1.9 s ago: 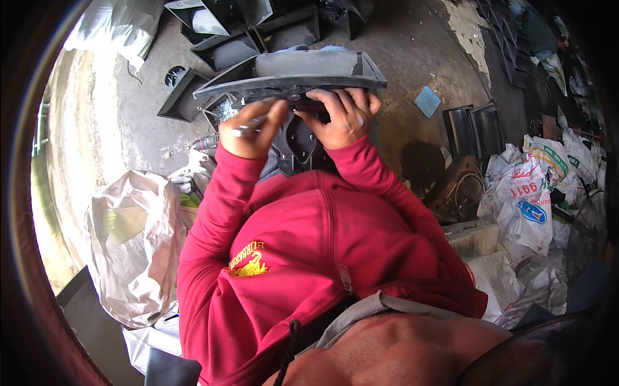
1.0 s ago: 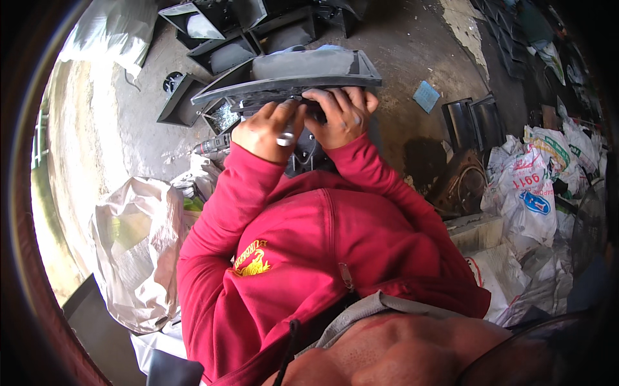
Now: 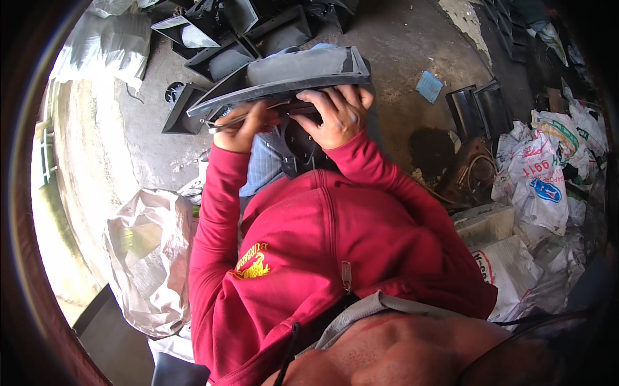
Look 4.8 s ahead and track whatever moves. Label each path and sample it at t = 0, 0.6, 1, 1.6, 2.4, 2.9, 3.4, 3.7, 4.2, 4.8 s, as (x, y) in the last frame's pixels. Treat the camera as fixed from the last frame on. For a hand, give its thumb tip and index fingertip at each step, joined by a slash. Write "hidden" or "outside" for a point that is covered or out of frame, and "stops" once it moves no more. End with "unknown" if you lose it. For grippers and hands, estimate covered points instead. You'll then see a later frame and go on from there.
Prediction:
silver metal wrench: (242, 117) (285, 130) (233, 123) (280, 121) (243, 118) (282, 135) (238, 124) (296, 127) (243, 131) (237, 120)
left hand: (262, 109)/(267, 104) (290, 112)/(289, 105) (239, 112)/(251, 108) (289, 109)/(288, 102) (266, 106)/(273, 104) (292, 117)/(289, 108) (258, 110)/(266, 105) (295, 115)/(286, 117) (267, 117)/(269, 112) (247, 106)/(263, 104)

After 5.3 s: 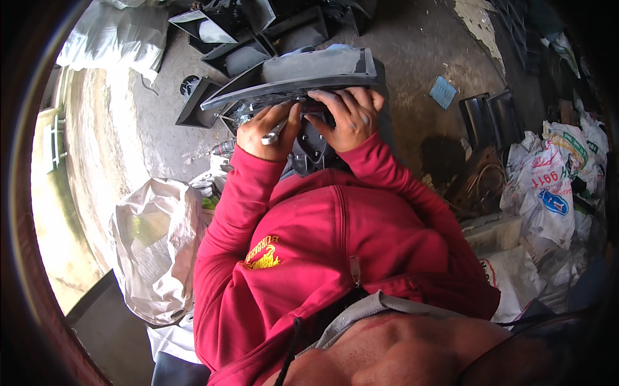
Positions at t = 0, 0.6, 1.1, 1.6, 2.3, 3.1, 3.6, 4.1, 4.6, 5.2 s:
silver metal wrench: (277, 130) (266, 124) (252, 118) (330, 122) (267, 133) (248, 121) (256, 123) (233, 133) (305, 130) (239, 122)
left hand: (302, 116)/(297, 106) (290, 107)/(290, 112) (266, 102)/(282, 100) (316, 112)/(311, 106) (293, 110)/(294, 107) (269, 104)/(281, 103) (292, 101)/(289, 100) (263, 108)/(272, 107) (306, 114)/(307, 102) (261, 99)/(279, 99)
right hand: (313, 116)/(313, 93) (308, 114)/(316, 94) (312, 113)/(318, 92) (322, 105)/(320, 93) (312, 113)/(317, 100) (309, 113)/(322, 104) (303, 117)/(312, 99) (303, 115)/(314, 102) (308, 113)/(315, 95) (304, 112)/(317, 103)

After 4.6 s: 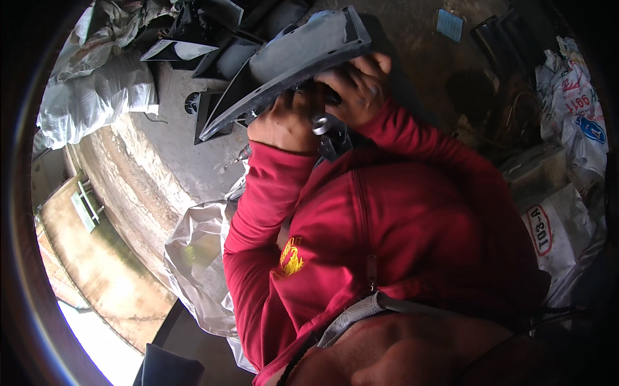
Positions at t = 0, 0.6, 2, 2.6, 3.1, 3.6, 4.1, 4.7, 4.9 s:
black plastic horn speaker assembly: (288, 73) (289, 77) (333, 61) (244, 120) (128, 123) (153, 118) (149, 96) (174, 56) (174, 56)
silver metal wrench: (319, 120) (248, 136) (255, 137) (290, 85) hidden hidden hidden hidden hidden
left hand: (314, 102)/(311, 90) (260, 105)/(281, 96) (267, 109)/(288, 94) (281, 91)/(278, 63) (134, 125)/(139, 129) (158, 122)/(159, 130) (175, 82)/(175, 91) (249, 84)/(254, 91) (273, 81)/(272, 90)
right hand: (317, 98)/(316, 78) (313, 98)/(322, 87) (309, 104)/(316, 87) (331, 89)/(338, 80) (360, 85)/(372, 38) (369, 88)/(377, 44) (370, 68)/(377, 40) (451, 90)/(464, 79) (481, 52)/(497, 45)

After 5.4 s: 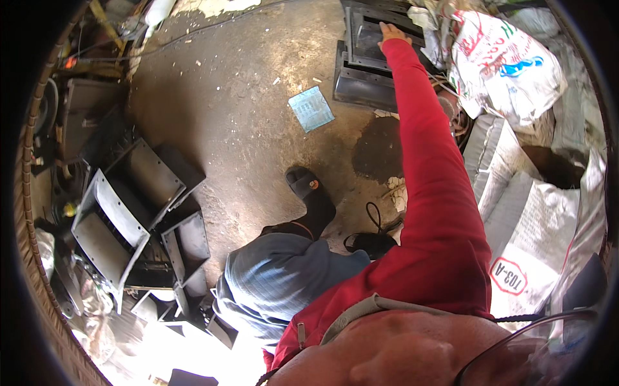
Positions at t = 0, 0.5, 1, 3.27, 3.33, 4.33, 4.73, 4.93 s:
silver metal wrench: hidden hidden outside outside outside (261, 349) (259, 348) (255, 347)
black rectangular plastic horn flare: (380, 39) (381, 54) (279, 361) outside outside (310, 346) (309, 344) (307, 341)
black horn throat with round flange: hidden hidden hidden outside outside (268, 340) (266, 336) (260, 331)
left hand: (235, 304)/(240, 309) (244, 311)/(247, 314) outside outside outside (288, 354)/(250, 354) (287, 352)/(248, 353) (281, 347)/(241, 350)
right hand: (380, 42)/(381, 23) (390, 48)/(403, 34) (272, 349)/(253, 357) outside outside (299, 324)/(253, 332) (308, 316)/(258, 316) (305, 306)/(256, 309)

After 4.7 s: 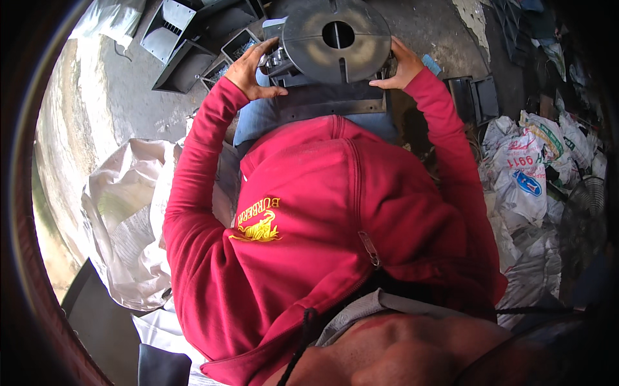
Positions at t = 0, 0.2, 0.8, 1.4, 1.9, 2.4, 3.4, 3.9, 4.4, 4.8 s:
silver metal wrench: (265, 62) (268, 56) (270, 51) (265, 51) (244, 54) (224, 66) (207, 78) stops
black rectangular plastic horn flare: (331, 100) (331, 98) (329, 94) (327, 94) (326, 90) (321, 86) (345, 63) (316, 48) (337, 87) (337, 87)
black horn throat with round flange: (333, 48) (339, 42) (343, 38) (346, 38) (347, 36) (352, 45) (370, 71) (334, 48) stops
handful of small bolts and nuts: hidden hidden hidden hidden hidden hidden (262, 57) (251, 48) hidden hidden
left hand: (283, 92)/(274, 41) (285, 83)/(282, 31) (281, 77)/(283, 30) (282, 76)/(282, 27) (267, 72)/(260, 50) (233, 62)/(236, 58) (265, 56)/(264, 54) (248, 40)/(255, 42) (227, 75)/(230, 80) (241, 87)/(240, 86)
right hand: (371, 84)/(374, 35) (374, 80)/(379, 34) (371, 83)/(382, 37) (373, 86)/(387, 38) (374, 89)/(387, 40) (385, 94)/(386, 52) (479, 75)/(486, 73) (484, 80)/(471, 60) (511, 116)/(478, 81) (516, 115)/(483, 83)

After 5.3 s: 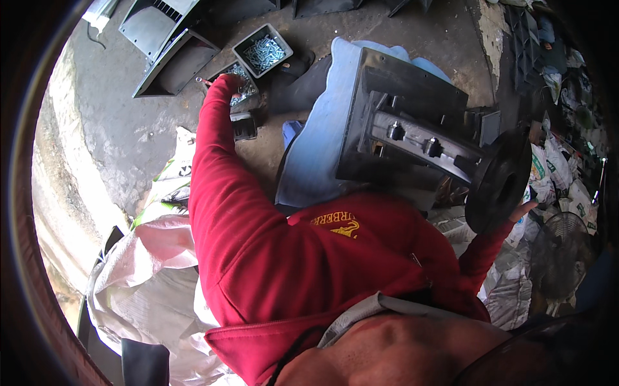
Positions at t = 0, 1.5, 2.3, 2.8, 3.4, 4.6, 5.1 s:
black rectangular plastic horn flare: (404, 114) (404, 114) (404, 114) (404, 114) (404, 114) (388, 140) (389, 142)
black horn throat with round flange: (451, 156) (451, 156) (451, 156) (451, 156) (451, 156) (447, 142) (443, 137)
left hand: (236, 98)/(241, 84) (409, 206)/(422, 199) (379, 195)/(389, 187) (388, 204)/(403, 198) (383, 197)/(393, 191) (366, 158)/(368, 106) (357, 149)/(382, 92)
right hand: (536, 204)/(517, 165) (409, 165)/(383, 167) (395, 157)/(365, 155) (400, 161)/(366, 159) (387, 156)/(361, 164) (369, 152)/(359, 153) (368, 153)/(366, 157)

